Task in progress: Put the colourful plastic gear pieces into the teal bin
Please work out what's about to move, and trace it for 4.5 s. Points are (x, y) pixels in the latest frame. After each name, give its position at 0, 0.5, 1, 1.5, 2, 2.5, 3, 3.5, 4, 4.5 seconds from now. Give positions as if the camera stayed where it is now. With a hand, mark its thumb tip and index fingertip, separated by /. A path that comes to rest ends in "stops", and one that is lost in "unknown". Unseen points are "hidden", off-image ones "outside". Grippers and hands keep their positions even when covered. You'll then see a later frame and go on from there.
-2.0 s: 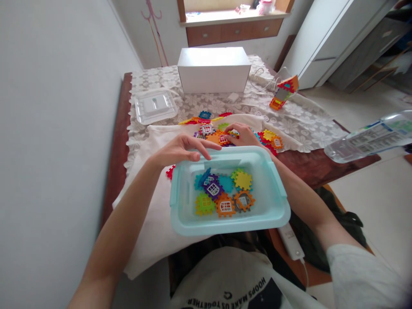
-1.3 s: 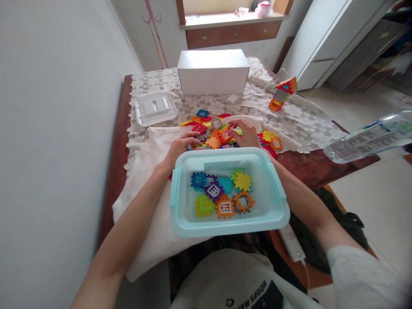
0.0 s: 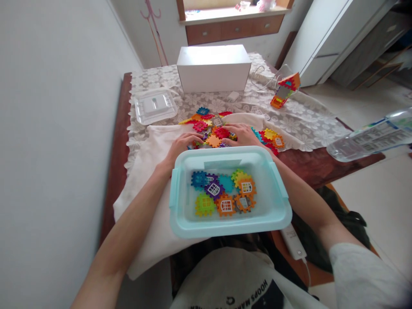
red gear piece: (221, 132) (220, 134) (220, 133) (220, 134) (223, 134) (245, 126) (234, 175) stops
right hand: (222, 139)/(219, 128) (221, 140)/(221, 135) (221, 139)/(221, 134) (222, 139)/(221, 133) (223, 138)/(221, 134) (245, 128)/(241, 131) (229, 122)/(222, 127) (224, 139)/(223, 133) (226, 140)/(223, 129) (230, 128)/(226, 131)

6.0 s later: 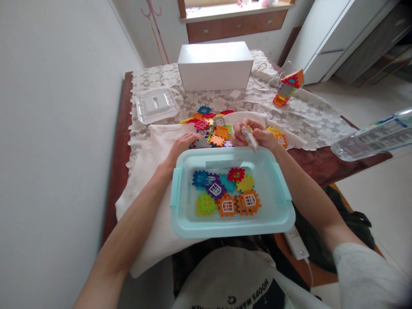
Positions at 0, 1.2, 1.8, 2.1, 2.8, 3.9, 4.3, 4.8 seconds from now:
grey gear piece with white window: (248, 138) (223, 173) stops
yellow gear piece with white window: (252, 136) (250, 153) (234, 189) stops
plain grey gear piece: (202, 143) (202, 143) (194, 137) (190, 141) (221, 200) stops
left hand: (200, 150)/(203, 142) (201, 150)/(202, 143) (199, 135)/(195, 140) (197, 138)/(201, 146) (199, 134)/(198, 129) (202, 142)/(201, 137) (202, 143)/(201, 137) (200, 142)/(201, 141)
right hand: (255, 132)/(246, 132) (265, 151)/(243, 149) (245, 156)/(232, 153) (243, 138)/(225, 144) (223, 140)/(221, 135) (220, 141)/(216, 131) (223, 142)/(218, 131) (224, 140)/(219, 130)

